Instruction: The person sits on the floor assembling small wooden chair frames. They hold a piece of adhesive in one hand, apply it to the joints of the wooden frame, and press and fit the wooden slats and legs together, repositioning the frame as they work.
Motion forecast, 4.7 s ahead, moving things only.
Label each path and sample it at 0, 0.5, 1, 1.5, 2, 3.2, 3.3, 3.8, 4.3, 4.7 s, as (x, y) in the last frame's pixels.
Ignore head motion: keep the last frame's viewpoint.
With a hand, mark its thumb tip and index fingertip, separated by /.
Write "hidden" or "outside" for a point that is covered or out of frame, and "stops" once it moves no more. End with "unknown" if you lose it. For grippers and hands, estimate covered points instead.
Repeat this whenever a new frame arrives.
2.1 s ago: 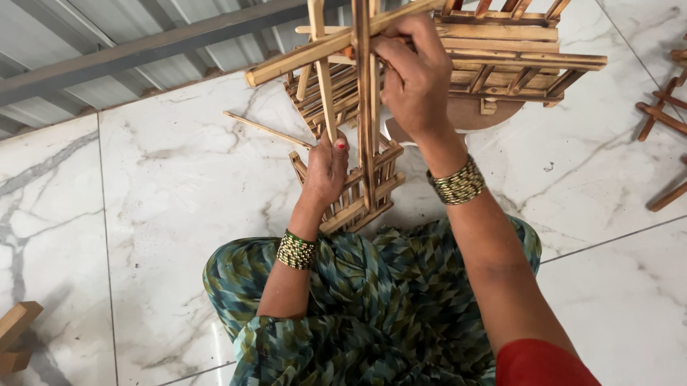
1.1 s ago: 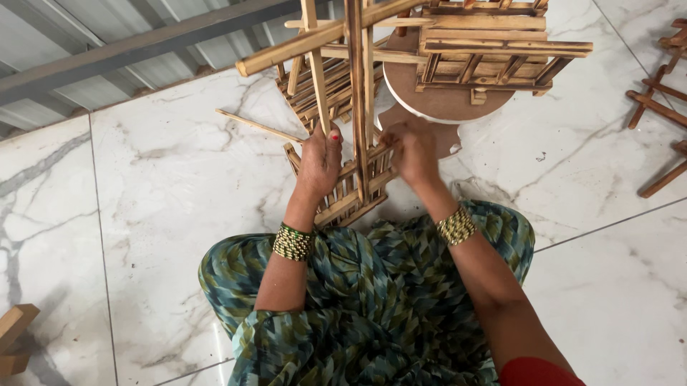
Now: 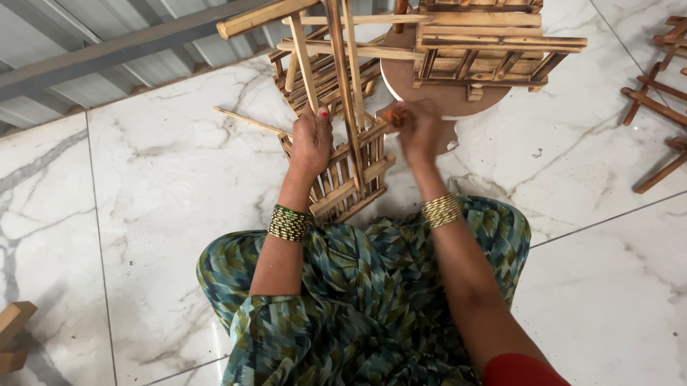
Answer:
wooden slatted frame with long poles and crossbar: (339, 137) (337, 132) (336, 133) (340, 132) (339, 131) (309, 124) (304, 114) outside outside (440, 2)
small crumpled orange rag: (393, 116) (388, 125) (369, 153) (358, 164) (368, 171) (408, 159) (416, 160) (404, 161) (389, 162) (419, 160)
left hand: (324, 106)/(328, 120) (317, 94)/(322, 111) (313, 84)/(317, 103) (330, 79)/(329, 91) (324, 81)/(328, 96) (282, 96)/(290, 102) (252, 89)/(263, 94) outside outside (332, 28)/(347, 24)
right hand: (402, 113)/(391, 107) (395, 125)/(391, 114) (374, 153)/(372, 156) (373, 164)/(373, 161) (367, 168)/(367, 166) (415, 154)/(415, 150) (424, 152)/(423, 149) (410, 152)/(411, 146) (396, 151)/(393, 145) (430, 153)/(430, 142)

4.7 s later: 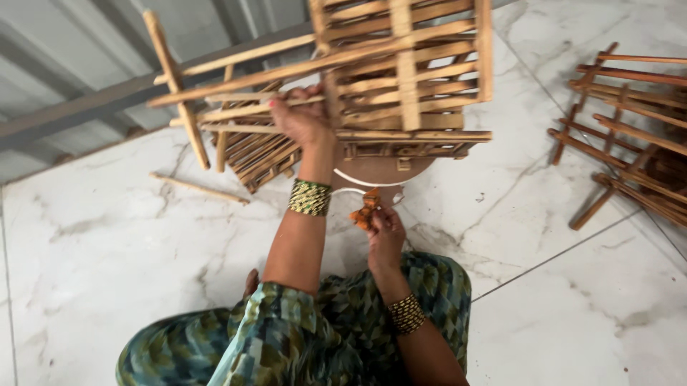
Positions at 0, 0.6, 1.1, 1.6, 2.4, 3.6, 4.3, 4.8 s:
wooden slatted frame with long poles and crossbar: (360, 73) (366, 65) (243, 72) stops
wooden slatted frame with long poles and dark crossbar: (263, 150) (263, 150) (268, 139) (232, 189) (180, 239) (192, 244) (202, 243) (152, 260)
small crumpled orange rag: (367, 211) (378, 205) (378, 213) (369, 213) (403, 199) (364, 142) (335, 186) hidden
round brown stool with white edging: (378, 166) (378, 166) (378, 166) (378, 166) (378, 166) (300, 126) stops
left hand: (263, 93)/(279, 88) (315, 87)/(321, 84) (287, 160)/(274, 140) (258, 211)/(248, 197) (229, 236)/(193, 234) (248, 225)/(235, 225) (161, 216)/(145, 252) (138, 271)/(143, 259)
right hand: (377, 203)/(377, 192) (387, 201)/(384, 189) (388, 201)/(381, 195) (374, 202)/(369, 191) (413, 181)/(403, 180) (355, 119)/(356, 118) (353, 149)/(326, 152) (186, 250)/(174, 217)

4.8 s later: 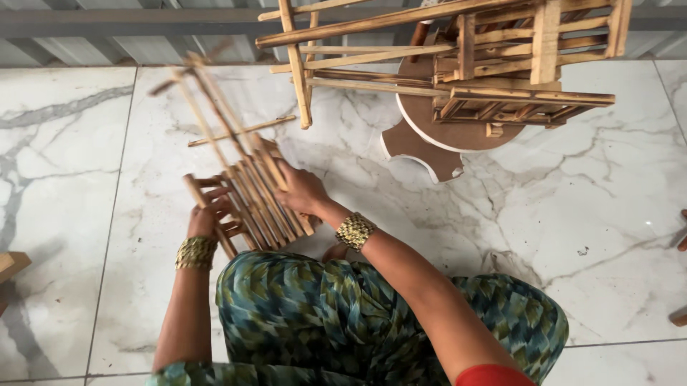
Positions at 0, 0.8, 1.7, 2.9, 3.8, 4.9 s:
wooden slatted frame with long poles and dark crossbar: (247, 188) (328, 154) (426, 176) (437, 158) (426, 174) (431, 176)
small crumpled orange rag: hidden hidden (472, 224) hidden (477, 138) (543, 140)
left hand: (228, 192)/(234, 183) (235, 226)/(235, 124) (382, 185)/(401, 171) (402, 182)/(404, 167) (403, 184)/(402, 164) (400, 187)/(399, 166)
right hand: (276, 190)/(273, 155) (390, 211)/(398, 183) (468, 194)/(481, 197) (411, 182)/(404, 173) (475, 169)/(485, 153) (539, 153)/(542, 146)

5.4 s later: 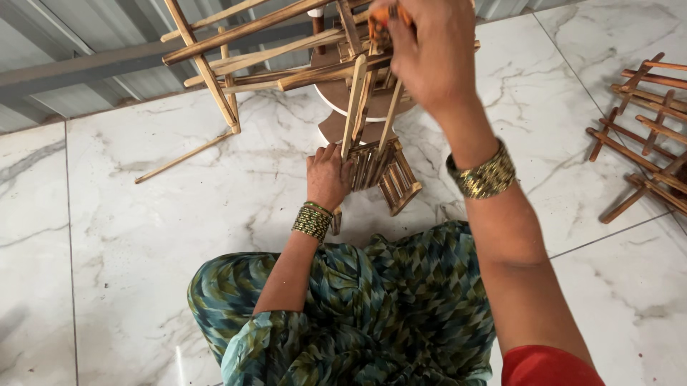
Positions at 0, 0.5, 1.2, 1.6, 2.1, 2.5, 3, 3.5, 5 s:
wooden slatted frame with long poles and dark crossbar: (371, 150) (372, 153) (370, 153) (371, 153) (372, 153) (371, 164) (380, 152) (379, 138) (369, 152)
small crumpled orange rag: (384, 21) (405, 37) (432, 57) (450, 81) (437, 48) hidden hidden hidden (400, 96)

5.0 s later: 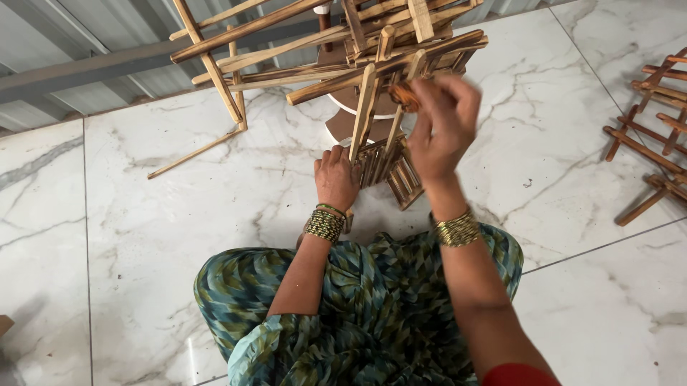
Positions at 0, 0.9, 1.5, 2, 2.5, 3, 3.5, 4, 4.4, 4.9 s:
wooden slatted frame with long poles and dark crossbar: (376, 150) (373, 151) (375, 148) (377, 147) (376, 146) (376, 148) (370, 157) (355, 154) (346, 157) (359, 176)
small crumpled orange rag: (405, 93) (392, 138) (429, 170) (409, 138) (427, 172) (426, 171) (416, 165) (402, 159) (390, 153) (396, 60)
left hand: (356, 169)/(350, 149) (356, 169)/(350, 151) (357, 165)/(350, 147) (356, 166)/(349, 148) (354, 163)/(347, 147) (354, 165)/(349, 148) (350, 165)/(343, 148) (386, 154)/(332, 113) (359, 152)/(339, 121) (360, 188)/(364, 138)
right hand: (425, 105)/(411, 89) (393, 137)/(391, 138) (435, 166)/(428, 163) (406, 137)/(402, 128) (417, 172)/(408, 165) (420, 164)/(412, 158) (390, 142)/(382, 142) (390, 169)/(388, 162) (391, 159)/(390, 144) (406, 58)/(396, 43)

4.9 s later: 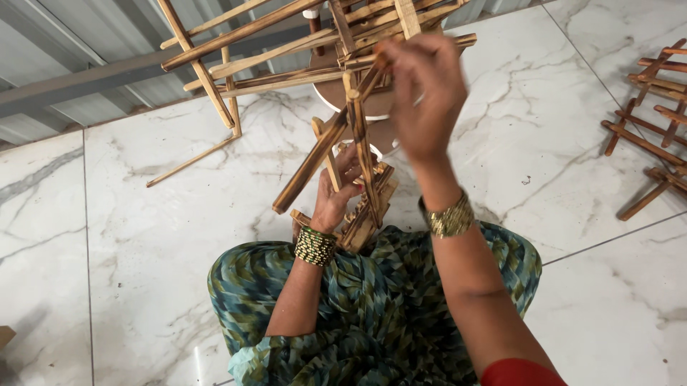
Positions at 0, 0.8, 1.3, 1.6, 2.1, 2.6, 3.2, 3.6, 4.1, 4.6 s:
wooden slatted frame with long poles and dark crossbar: (354, 177) (354, 181) (354, 177) (352, 177) (350, 177) (355, 200) (351, 173) (347, 175) (357, 155) (354, 162)
small crumpled orange rag: (383, 59) (338, 120) (362, 84) (356, 121) (375, 153) (382, 168) (390, 148) (377, 166) (381, 168) (385, 170)
left hand: (356, 190)/(358, 139) (345, 151)/(357, 130) (326, 146)/(356, 127) (324, 140)/(350, 123) (319, 152)/(347, 119) (320, 193)/(359, 165) (309, 147)/(336, 105) (317, 140)/(335, 102) (342, 122)/(347, 86) (316, 126)/(325, 84)
right hand: (393, 56)/(382, 42) (366, 124)/(356, 117) (382, 101)/(372, 92) (371, 131)/(356, 128) (390, 164)/(375, 153) (383, 160)/(379, 163) (395, 157)/(382, 151) (377, 164)/(379, 156) (367, 188)/(358, 173) (396, 179)/(385, 171)

